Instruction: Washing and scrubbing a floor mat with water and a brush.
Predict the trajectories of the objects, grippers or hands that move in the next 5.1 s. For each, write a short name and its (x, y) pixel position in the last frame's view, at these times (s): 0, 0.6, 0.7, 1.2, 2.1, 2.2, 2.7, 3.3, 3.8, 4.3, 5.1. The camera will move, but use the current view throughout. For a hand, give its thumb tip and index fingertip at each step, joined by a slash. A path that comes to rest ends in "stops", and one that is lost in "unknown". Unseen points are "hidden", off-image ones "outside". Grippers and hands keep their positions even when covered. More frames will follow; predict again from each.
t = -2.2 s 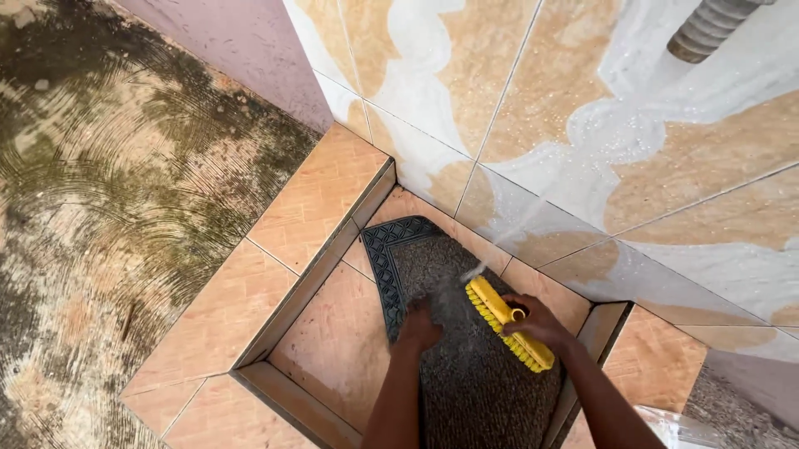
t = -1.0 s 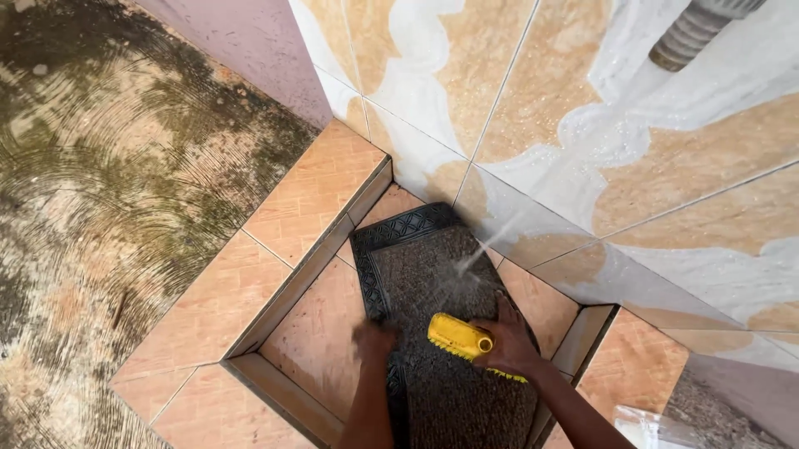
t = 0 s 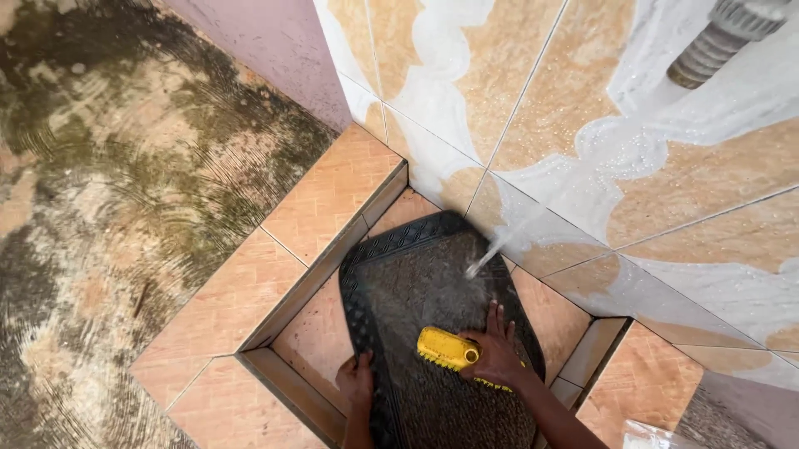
brown floor mat with black border: (443, 355) (433, 377) (434, 378) (426, 378) (434, 369) (435, 373) (433, 370) (430, 360) (431, 356) (430, 355) (429, 344)
yellow scrub brush: (463, 357) (445, 354) (452, 320) (437, 366) (434, 373) (454, 303) (455, 299) (425, 296) (428, 314) (453, 319) (443, 355)
left hand: (367, 348)/(363, 371) (361, 362)/(341, 351) (385, 349)/(375, 323) (395, 366)/(394, 330) (386, 366)/(394, 327) (384, 373)/(391, 336) (383, 355)/(380, 323) (366, 330)/(365, 303) (374, 329)/(375, 302) (394, 321)/(392, 303) (394, 289)/(384, 254)
right hand: (462, 374)/(460, 338) (437, 375)/(435, 344) (442, 338)/(448, 308) (427, 380)/(430, 348) (428, 369)/(430, 332) (439, 330)/(444, 317) (437, 324)/(444, 316) (417, 305)/(435, 291) (421, 335)/(438, 306) (439, 332)/(460, 295) (438, 367)/(457, 324)

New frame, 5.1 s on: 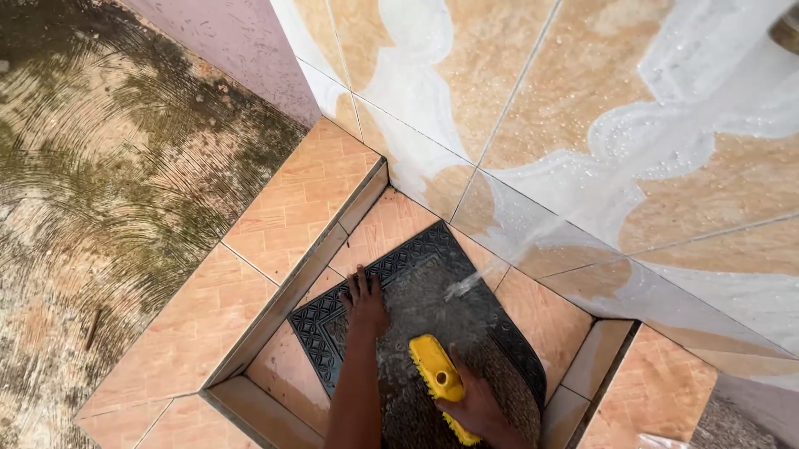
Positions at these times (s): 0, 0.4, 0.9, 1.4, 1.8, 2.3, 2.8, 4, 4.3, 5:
brown floor mat with black border: (427, 374) (423, 368) (393, 372) (352, 327) (367, 313) (366, 307) (376, 307) (376, 310) (383, 312) (378, 317)
yellow scrub brush: (443, 385) (449, 329) (444, 321) (425, 315) (469, 346) (481, 349) (463, 321) (433, 276) (499, 371) (463, 311)
left hand: (385, 312)/(373, 273) (388, 299)/(366, 271) (369, 270)/(352, 279) (294, 207)/(283, 200) (422, 313)/(409, 296) (447, 332)/(417, 311) (423, 359)/(401, 325) (398, 370)/(388, 331) (398, 365)/(388, 330) (383, 364)/(381, 334)
right hand: (439, 401)/(456, 348) (440, 350)/(457, 309) (433, 341)/(454, 295) (421, 334)/(440, 286) (466, 354)/(475, 339) (479, 352)/(477, 349) (451, 327)/(472, 294) (423, 298)/(437, 258) (475, 370)/(482, 325) (450, 335)/(463, 297)

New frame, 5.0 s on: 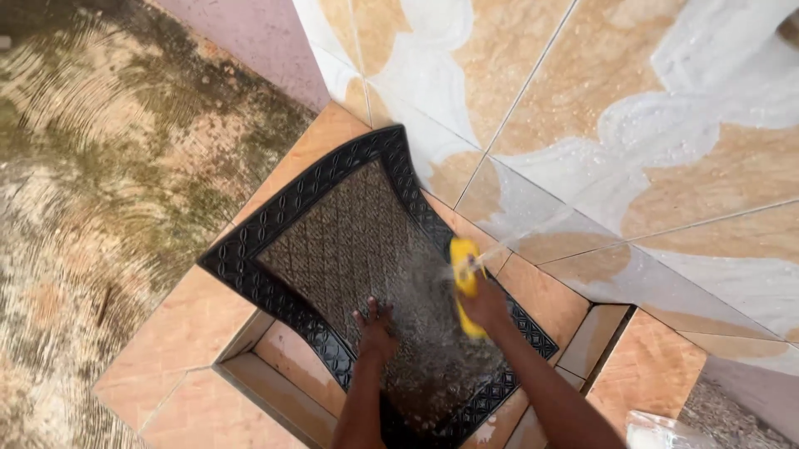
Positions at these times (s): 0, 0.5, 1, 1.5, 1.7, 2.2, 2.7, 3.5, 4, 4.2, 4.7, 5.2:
brown floor mat with black border: (385, 289) (392, 285) (400, 282) (393, 281) (397, 290) (398, 294) (394, 291) (382, 286) (379, 286) (374, 287) (340, 261) (345, 218)
yellow scrub brush: (468, 286) (444, 272) (420, 290) (388, 341) (400, 384) (437, 384) (468, 355) (472, 274) (440, 270) (432, 266) (418, 262) (439, 240)
left hand: (389, 334)/(387, 305) (380, 345)/(379, 323) (362, 349)/(357, 326) (339, 327)/(349, 322) (336, 322)/(349, 323) (374, 334)/(373, 330) (399, 369)/(402, 345) (367, 353)/(354, 344) (329, 335)/(322, 338) (341, 353)/(334, 342) (317, 343)/(319, 310) (390, 319)/(384, 286)
right hand: (455, 308)/(469, 272) (423, 303)/(434, 278) (411, 308)/(422, 294) (394, 351)/(403, 330) (389, 404)/(380, 353) (442, 378)/(439, 338) (462, 373)/(462, 337) (460, 286)/(477, 253) (434, 289)/(449, 251) (433, 301)/(448, 265) (417, 287)/(439, 244) (438, 265)/(459, 220)

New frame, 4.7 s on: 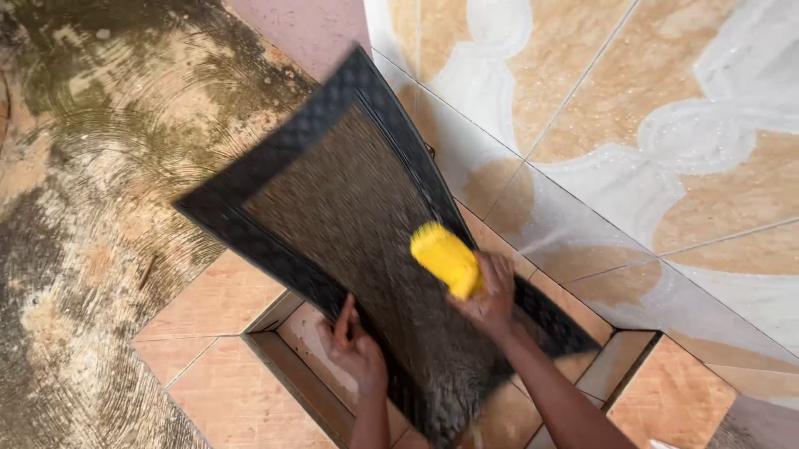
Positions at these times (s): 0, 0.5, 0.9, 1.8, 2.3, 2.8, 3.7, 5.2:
brown floor mat with black border: (378, 252) (382, 219) (363, 209) (381, 216) (370, 213) (367, 216) (374, 224) (378, 214)
yellow scrub brush: (451, 264) (468, 251) (475, 269) (514, 295) (495, 305) (489, 317) (521, 316) (426, 388)
left hand: (348, 324)/(351, 296) (410, 323)/(408, 289) (398, 346)/(415, 317) (416, 344)/(422, 325) (418, 340)/(422, 321) (416, 325)/(415, 312) (422, 332)/(422, 324) (394, 301)/(401, 293)
right hand: (446, 289)/(473, 250) (465, 276)/(491, 235) (464, 297)/(483, 259) (489, 317)/(509, 292) (478, 326)/(492, 312) (488, 334)/(502, 331) (503, 303)/(513, 265) (445, 366)/(455, 345)

